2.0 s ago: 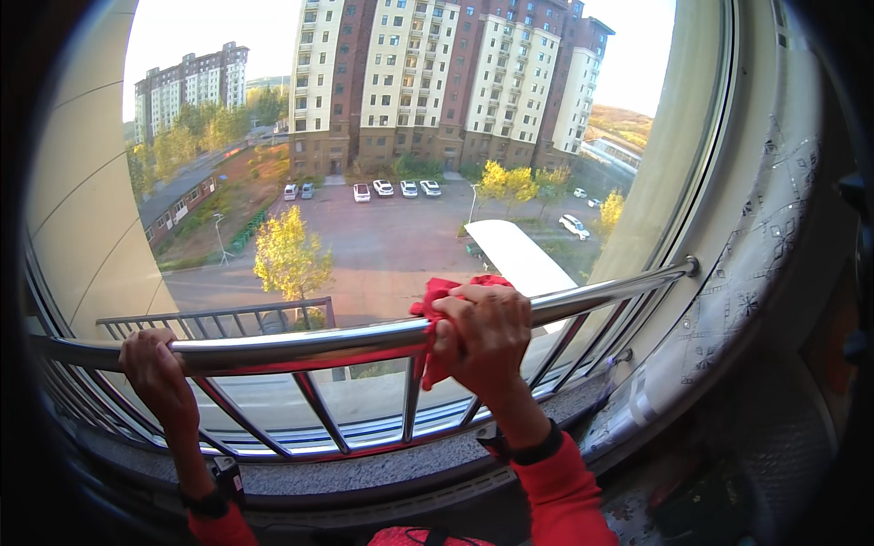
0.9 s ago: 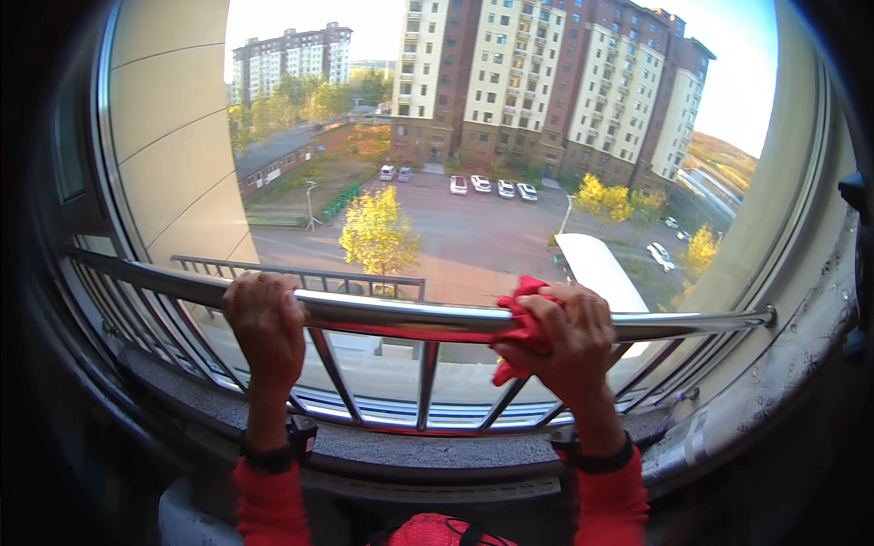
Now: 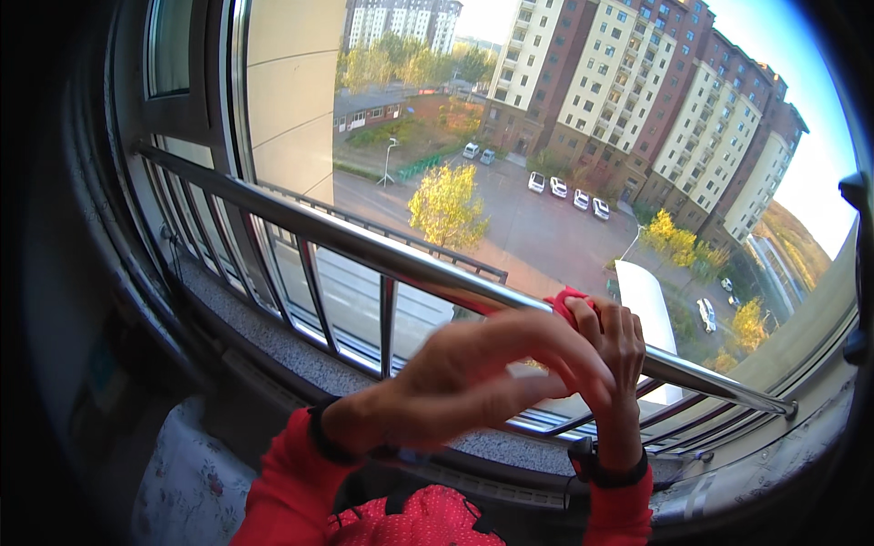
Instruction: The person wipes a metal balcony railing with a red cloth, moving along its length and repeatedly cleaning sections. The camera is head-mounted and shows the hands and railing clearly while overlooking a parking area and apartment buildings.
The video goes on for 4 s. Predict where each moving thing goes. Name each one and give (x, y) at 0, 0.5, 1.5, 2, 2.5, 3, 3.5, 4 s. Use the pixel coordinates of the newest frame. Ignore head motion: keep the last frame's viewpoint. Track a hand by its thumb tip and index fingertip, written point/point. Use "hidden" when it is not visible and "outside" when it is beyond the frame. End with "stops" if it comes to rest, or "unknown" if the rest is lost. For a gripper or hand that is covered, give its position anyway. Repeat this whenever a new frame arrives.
red cloth: (564, 306) (586, 337) (552, 315) (518, 296) (622, 350) (538, 305) (527, 307) (323, 229)
left hand: (542, 399)/(584, 385) outside (424, 243)/(413, 253) (413, 241)/(404, 251) (407, 240)/(401, 246) (554, 384)/(573, 293) (544, 334)/(549, 295) (323, 217)/(310, 203)
right hand: (534, 343)/(575, 303) (561, 348)/(591, 306) (543, 311)/(565, 304) (503, 302)/(522, 288) (633, 334)/(638, 337) (551, 299)/(580, 264) (634, 323)/(628, 324) (646, 324)/(629, 333)

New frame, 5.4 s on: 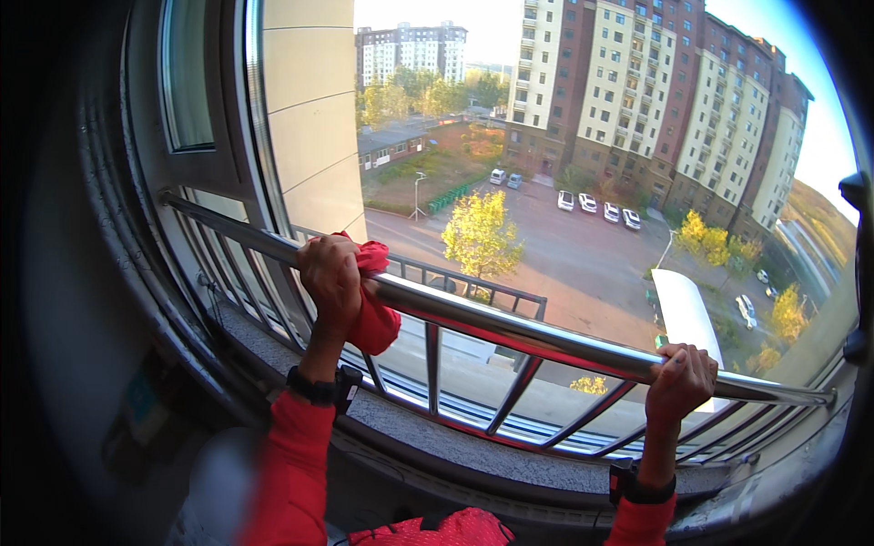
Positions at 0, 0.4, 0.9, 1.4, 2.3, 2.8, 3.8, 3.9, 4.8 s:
red cloth: (369, 295) (491, 334) (419, 322) (542, 332) (527, 352) (622, 343) (678, 369) (733, 343) (658, 356)
left hand: (352, 253)/(355, 253) (522, 307)/(496, 294) (412, 272)/(409, 271) (592, 316)/(542, 333) (495, 320)/(503, 298) (503, 296)/(492, 302) (499, 302)/(491, 305) (498, 302)/(490, 305) (488, 294)/(479, 304)
right hand: (682, 350)/(666, 361) (681, 353)/(665, 361) (679, 354)/(666, 361) (661, 361)/(673, 330) (517, 356)/(533, 303) (635, 329)/(653, 306) (712, 344)/(721, 322) (772, 337)/(783, 316) (635, 368)/(669, 347)

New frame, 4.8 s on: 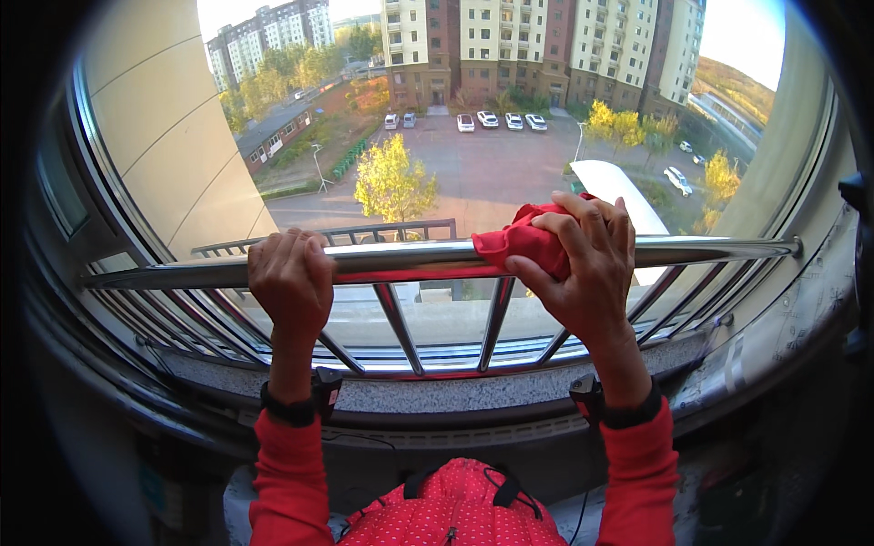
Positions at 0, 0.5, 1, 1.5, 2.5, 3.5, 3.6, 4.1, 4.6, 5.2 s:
red cloth: (533, 240) (648, 232) (642, 237) (725, 235) (702, 239) (772, 237) (773, 238) (746, 240) (736, 240) (771, 237)
left hand: (310, 239)/(315, 252) (309, 236)/(312, 249) (317, 237)/(317, 252) (301, 240)/(302, 253) (311, 255)/(317, 265) (279, 257)/(285, 263) (317, 255)/(321, 264) (395, 252)/(392, 257) (402, 251)/(398, 250) (339, 258)/(342, 257)
right hand: (508, 261)/(543, 226) (654, 221)/(663, 217) (650, 239)/(657, 227) (741, 234)/(739, 228) (718, 236)/(715, 233) (787, 234)/(782, 233) (788, 233)/(782, 233) (758, 234)/(756, 232) (749, 236)/(746, 232) (785, 235)/(781, 235)

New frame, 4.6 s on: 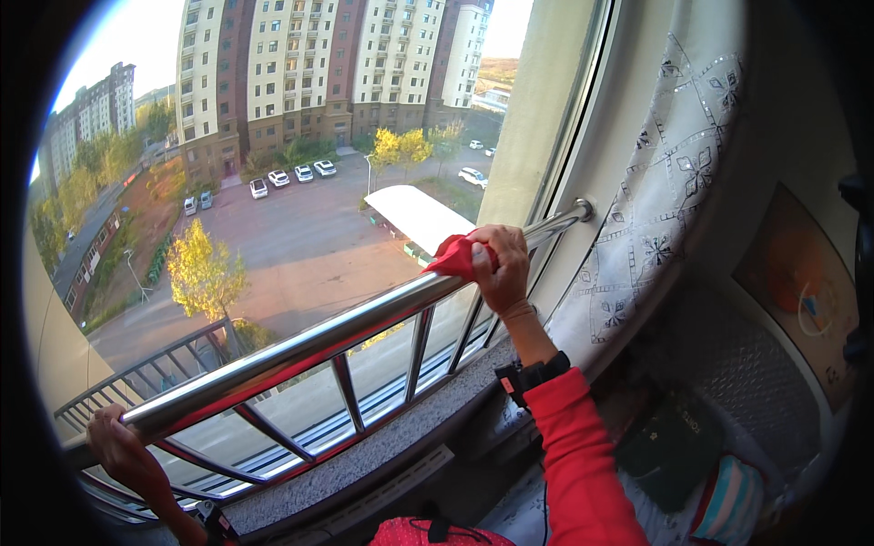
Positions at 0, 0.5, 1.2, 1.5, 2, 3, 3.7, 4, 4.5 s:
red cloth: (459, 257) (537, 216) (566, 246) (557, 253) (524, 316) (515, 316) (494, 317) (496, 317) (509, 289)
right hand: (475, 245)/(473, 241) (556, 206)/(552, 207) (570, 240)/(576, 237) (548, 254)/(555, 249) (515, 315)/(523, 312) (514, 315)/(512, 311) (489, 322)/(497, 312) (490, 321)/(496, 313) (501, 294)/(507, 288)

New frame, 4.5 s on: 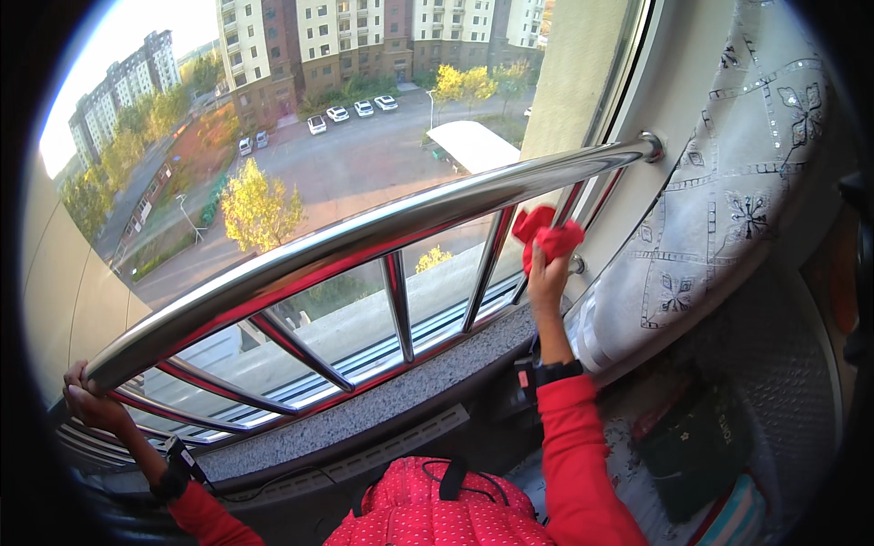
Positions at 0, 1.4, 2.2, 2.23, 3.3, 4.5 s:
red cloth: (546, 236) (469, 309) (473, 309) (474, 309) (409, 342) (422, 370)
right hand: (536, 242)/(545, 234) (457, 314)/(468, 304) (460, 318)/(471, 303) (460, 320)/(472, 305) (397, 358)/(405, 335) (400, 378)/(406, 365)

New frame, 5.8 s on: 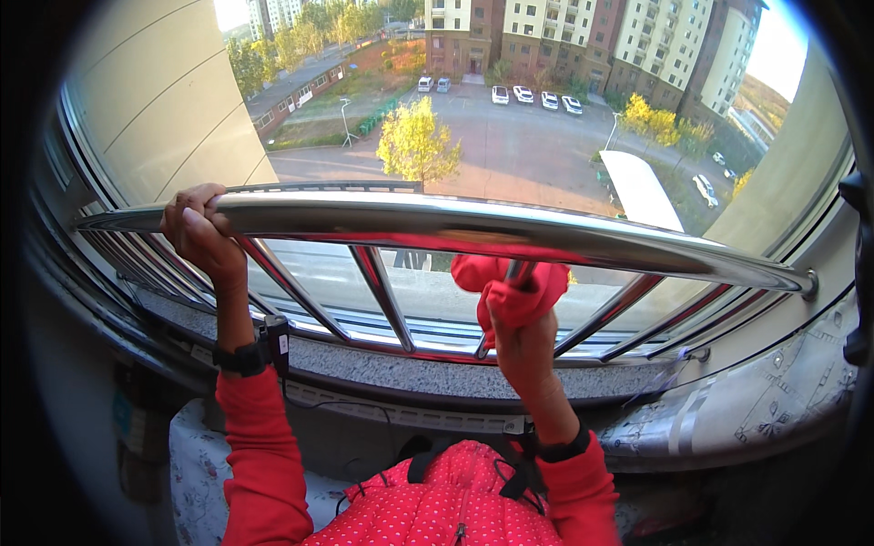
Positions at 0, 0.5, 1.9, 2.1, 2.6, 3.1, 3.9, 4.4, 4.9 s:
red cloth: (511, 287) (485, 335) (467, 363) (439, 291) (416, 331) (413, 281) (437, 322) (464, 216) (540, 218)
left hand: (188, 214)/(220, 190) (189, 210)/(221, 189) (221, 207)/(232, 192) (225, 209)/(234, 192) (230, 210)/(235, 191) (232, 209)/(235, 191) (231, 212)/(235, 192) (231, 217)/(232, 192) (238, 215)/(237, 193)
right hand: (482, 309)/(491, 291) (467, 348)/(477, 330) (448, 366)/(468, 346) (405, 309)/(419, 289) (400, 333)/(409, 325) (388, 291)/(399, 279) (398, 326)/(418, 294) (420, 228)/(479, 190) (498, 252)/(565, 203)

